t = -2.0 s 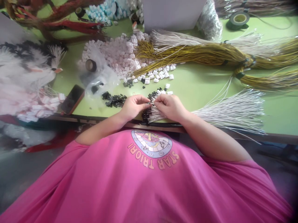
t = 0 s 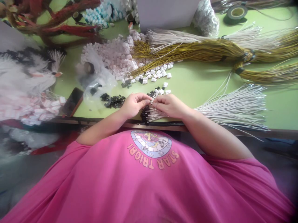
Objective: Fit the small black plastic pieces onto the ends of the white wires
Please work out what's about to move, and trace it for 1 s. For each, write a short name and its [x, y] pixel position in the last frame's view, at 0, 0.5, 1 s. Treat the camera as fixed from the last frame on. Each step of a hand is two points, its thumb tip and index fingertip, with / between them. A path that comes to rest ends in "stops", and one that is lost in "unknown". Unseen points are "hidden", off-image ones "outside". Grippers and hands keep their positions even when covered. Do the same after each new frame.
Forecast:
left hand: [150, 102]/[151, 100] [151, 107]/[152, 105] [141, 106]/[145, 101]
right hand: [154, 105]/[156, 110] [152, 106]/[156, 110] [185, 115]/[184, 111]

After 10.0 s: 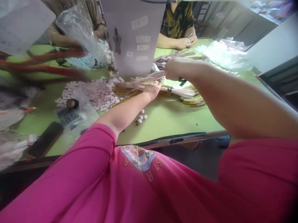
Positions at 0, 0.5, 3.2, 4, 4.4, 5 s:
white wire bundle with long black tie: [182, 61] [185, 49] [202, 69] [188, 135] [159, 140] [159, 136]
slim white wire bundle with black band: [164, 89] [162, 93] [159, 86] stops
left hand: [155, 87]/[160, 84] [156, 101]/[160, 100] [125, 74]/[124, 70] [166, 139]/[167, 137] [143, 147]/[144, 146] [124, 142]/[122, 135]

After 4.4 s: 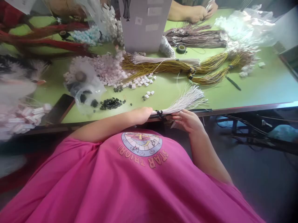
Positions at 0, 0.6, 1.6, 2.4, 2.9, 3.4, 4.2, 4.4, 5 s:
white wire bundle with long black tie: [165, 112] [166, 109] [168, 106] [170, 108] [169, 107] [169, 106] [160, 105] stops
left hand: [150, 117]/[150, 117] [132, 114]/[129, 107] [141, 116]/[143, 109] [146, 113]/[144, 113] [143, 99]/[143, 100] [147, 97]/[147, 99] [133, 103]/[131, 101] [133, 100]/[132, 102] [133, 105]/[132, 101]
right hand: [179, 113]/[177, 112] [145, 111]/[141, 109] [142, 105]/[143, 107] [150, 94]/[151, 94] [146, 97]/[146, 97] [149, 97]/[150, 98] [137, 105]/[137, 105] [136, 103]/[137, 104] [136, 102]/[137, 104]

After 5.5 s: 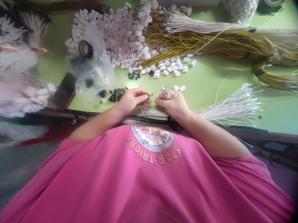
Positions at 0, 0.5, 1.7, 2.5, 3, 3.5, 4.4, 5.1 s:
right hand: [156, 101]/[157, 102] [156, 101]/[156, 102] [158, 97]/[159, 98] [160, 98]/[161, 98] [159, 99]/[161, 100] [161, 99]/[163, 101] [157, 99]/[157, 98] [157, 98]/[160, 102]

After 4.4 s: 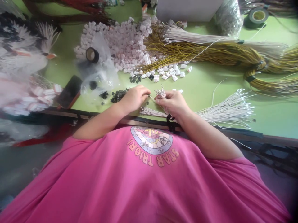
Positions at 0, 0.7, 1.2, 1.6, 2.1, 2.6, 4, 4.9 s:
left hand: [146, 97]/[150, 95] [148, 101]/[150, 102] [153, 97]/[152, 99] [153, 98]/[152, 100] [154, 97]/[151, 99] [153, 99]/[154, 100] [138, 90]/[140, 89] [150, 102]/[149, 100]

